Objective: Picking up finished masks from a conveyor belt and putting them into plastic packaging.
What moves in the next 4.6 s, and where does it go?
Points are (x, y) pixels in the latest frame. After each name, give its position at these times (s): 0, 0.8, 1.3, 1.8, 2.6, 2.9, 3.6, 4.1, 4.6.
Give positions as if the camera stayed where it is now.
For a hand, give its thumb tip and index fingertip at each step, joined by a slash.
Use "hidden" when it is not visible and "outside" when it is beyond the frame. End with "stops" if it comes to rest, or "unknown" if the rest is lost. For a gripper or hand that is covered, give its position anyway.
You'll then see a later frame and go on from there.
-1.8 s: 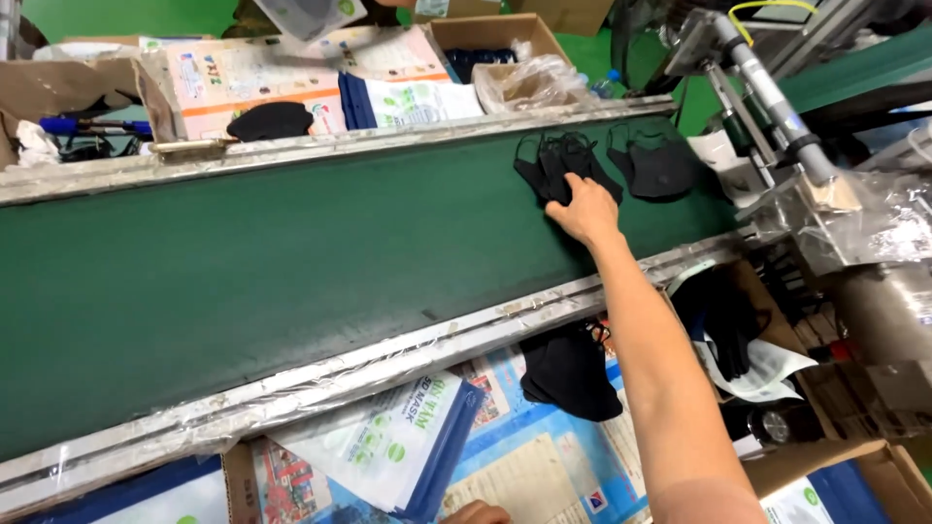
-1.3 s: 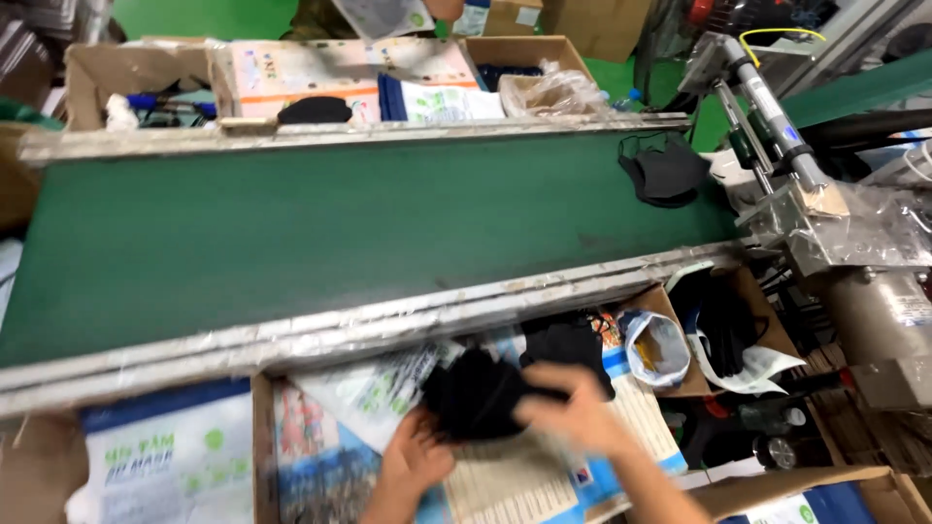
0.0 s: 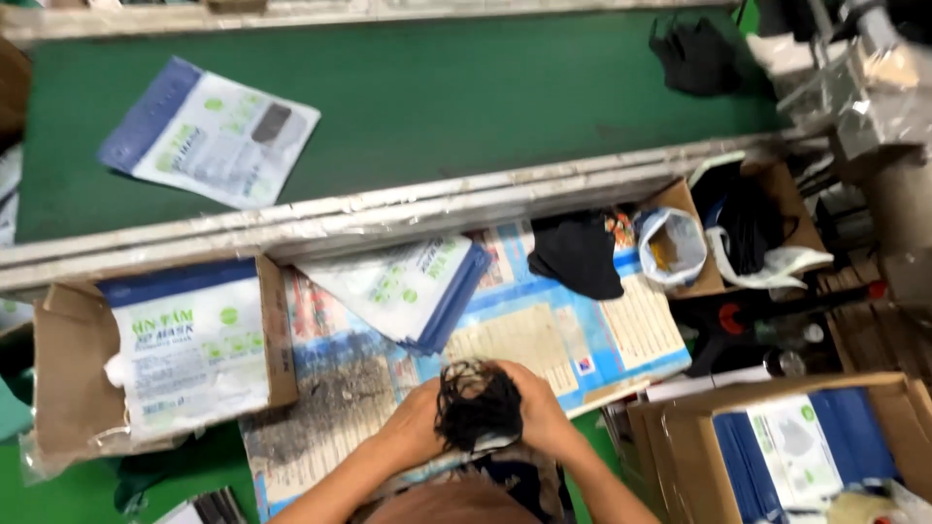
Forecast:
stack of black masks: (478, 405) (544, 306) (509, 304) (536, 354) hidden hidden hidden hidden hidden
white and blue mask pouch: (400, 288) (397, 269) (438, 276) (452, 298) (547, 443) (552, 439) (560, 456) (536, 446) (525, 443)
left hand: (471, 419)/(484, 387) (442, 309)/(444, 302) (456, 310)/(453, 308) (486, 367)/(473, 345) (538, 445)/(534, 410) (526, 424)/(522, 416) (495, 434)/(489, 421) (472, 415)/(460, 411) (469, 405)/(467, 384)
right hand: (483, 408)/(488, 366) (517, 317)/(516, 300) (485, 329)/(486, 305) (491, 358)/(490, 342) (505, 441)/(511, 430) (533, 430)/(536, 423) (516, 469)/(518, 432) (528, 454)/(526, 441) (548, 444)/(549, 441)

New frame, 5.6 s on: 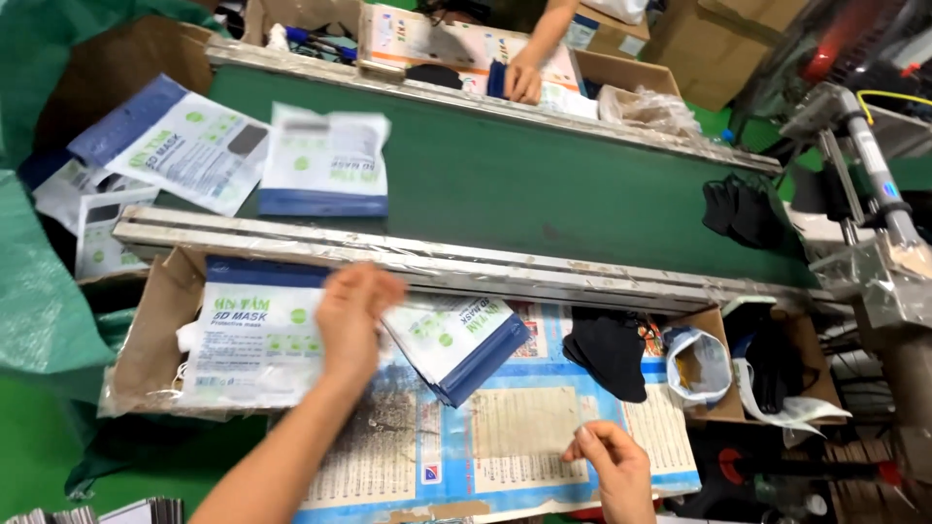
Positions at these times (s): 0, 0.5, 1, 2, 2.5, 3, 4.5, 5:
stack of black masks: (743, 213) (743, 213) (743, 213) (743, 213) (683, 191) (558, 248) (503, 457) (511, 454)
left hand: (369, 272)/(373, 273) (500, 434)/(495, 435) (499, 435)/(497, 433) (499, 428)/(496, 426) unknown
right hand: (586, 435)/(577, 437) (555, 238)/(571, 223) (586, 230)/(599, 219) (534, 246)/(544, 220) (646, 207)/(697, 177) (604, 264)/(606, 241) (521, 451)/(532, 408) (542, 471)/(542, 439)

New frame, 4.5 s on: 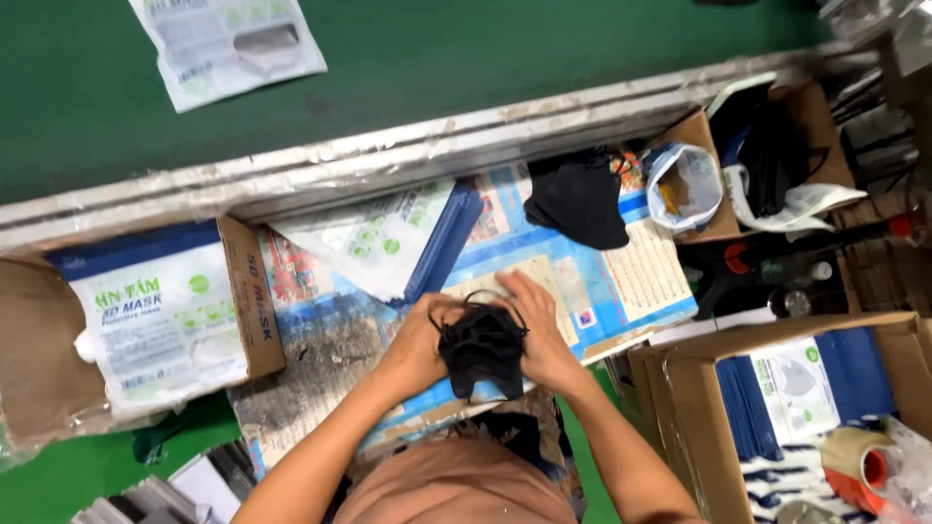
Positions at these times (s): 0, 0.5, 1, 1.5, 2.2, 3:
stack of black masks: (482, 349) (492, 353) (484, 355) (507, 420) (553, 272) (519, 301)
left hand: (474, 355)/(474, 321) (399, 331)/(476, 348) (472, 373)/(491, 329) (500, 401)/(519, 379) (433, 273)/(432, 269) (415, 267)/(411, 267)
right hand: (488, 348)/(489, 303) (510, 364)/(509, 329) (491, 355)/(493, 322) (494, 384)/(476, 335) (502, 281)/(498, 269) (459, 305)/(456, 293)

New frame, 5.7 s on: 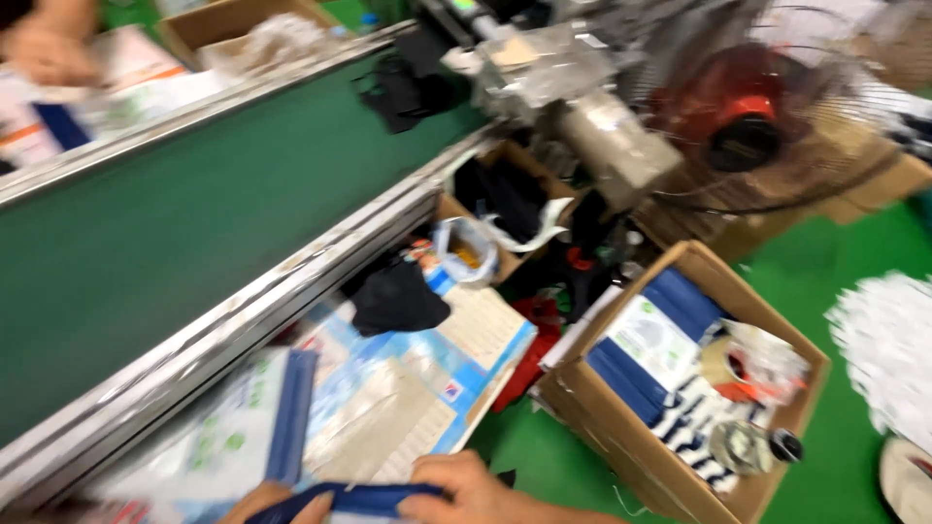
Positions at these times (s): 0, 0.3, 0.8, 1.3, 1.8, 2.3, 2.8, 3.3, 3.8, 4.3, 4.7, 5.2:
white and blue mask pouch: (357, 505) (391, 487) outside outside outside hidden hidden hidden hidden hidden hidden hidden
stack of black masks: (408, 90) (408, 90) (408, 90) (408, 90) (408, 90) (408, 90) (338, 125) (303, 225) (350, 455) (357, 470) (376, 455) outside
right hand: (406, 509)/(417, 501) (442, 437)/(433, 428) (405, 365)/(399, 365) (266, 231)/(276, 203) (293, 219)/(306, 192) (295, 224)/(297, 196) (274, 181)/(284, 120) (233, 235)/(229, 195) (340, 497)/(314, 404) (346, 522)/(324, 478) (345, 520)/(331, 469) outside/(318, 480)

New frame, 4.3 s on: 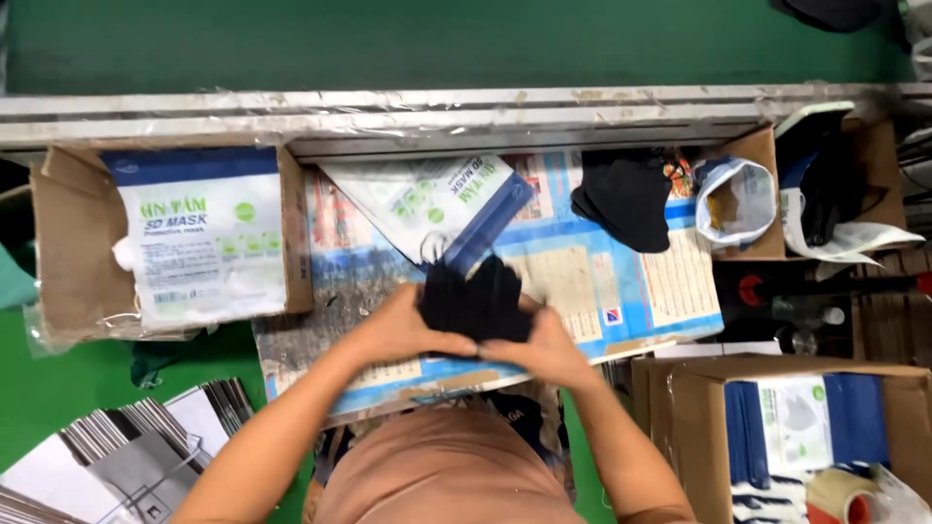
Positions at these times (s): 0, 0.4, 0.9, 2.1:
stack of black masks: (475, 303) (500, 307) (452, 348) (549, 271)
left hand: (459, 342)/(462, 302) (435, 319)/(473, 321) (453, 380)/(468, 340) (468, 259)/(466, 237)
right hand: (491, 347)/(495, 301) (511, 353)/(518, 304) (499, 357)/(503, 302) (544, 276)/(532, 265)

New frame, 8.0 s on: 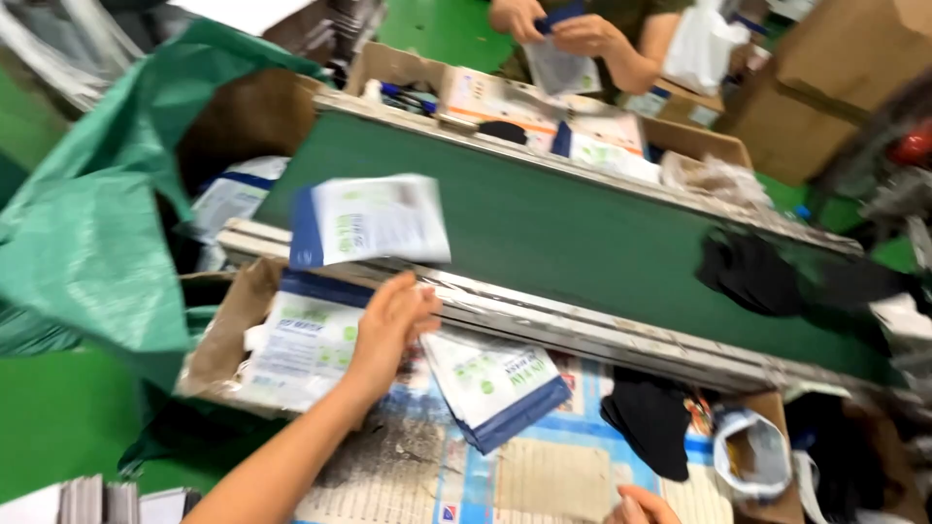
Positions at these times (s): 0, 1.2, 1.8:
white and blue mask pouch: (371, 221) (338, 177) hidden
stack of black masks: (750, 272) (746, 252) (534, 417)
left hand: (413, 295)/(416, 278) (431, 422)/(425, 413) (508, 451)/(511, 418)
right hand: (630, 499)/(625, 491) (727, 276)/(741, 254) (571, 463)/(554, 427)

